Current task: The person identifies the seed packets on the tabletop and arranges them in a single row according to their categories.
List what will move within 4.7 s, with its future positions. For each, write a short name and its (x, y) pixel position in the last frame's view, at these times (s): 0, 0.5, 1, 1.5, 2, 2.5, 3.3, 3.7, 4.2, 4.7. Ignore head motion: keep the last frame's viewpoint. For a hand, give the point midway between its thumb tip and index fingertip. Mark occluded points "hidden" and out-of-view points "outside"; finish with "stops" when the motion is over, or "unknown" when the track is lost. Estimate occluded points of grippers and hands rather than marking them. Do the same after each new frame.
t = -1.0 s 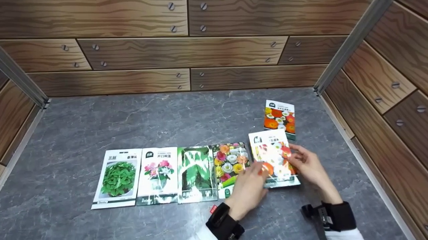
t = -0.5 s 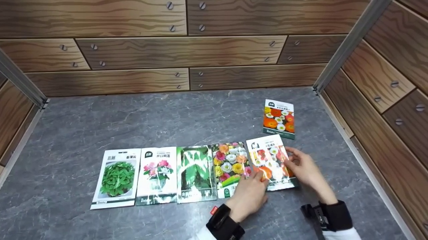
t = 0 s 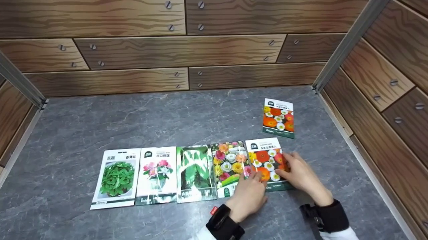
orange and white poppy seed packet: (278, 118) (278, 118) (278, 118) (278, 118) (278, 117) (258, 116) (232, 116) (233, 113) (236, 127) (253, 143)
left hand: (273, 191) (273, 192) (272, 192) (270, 177) (254, 152) (234, 137) (231, 132) (225, 125) (226, 139) (242, 155)
right hand: (283, 163) (281, 164) (281, 165) (288, 155) (294, 128) (269, 124) (249, 118) (252, 117) (258, 131) (271, 142)

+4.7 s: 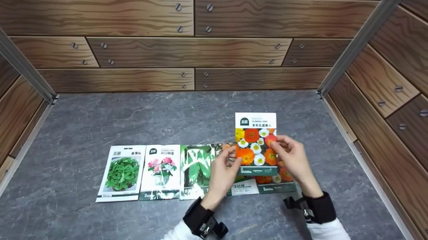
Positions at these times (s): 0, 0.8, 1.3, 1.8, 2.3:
orange and white poppy seed packet: (256, 144) (291, 156) (307, 162) stops
left hand: (245, 155) (287, 182) (302, 194) (301, 193) (298, 193)
right hand: (274, 144) (308, 153) (321, 158) stops

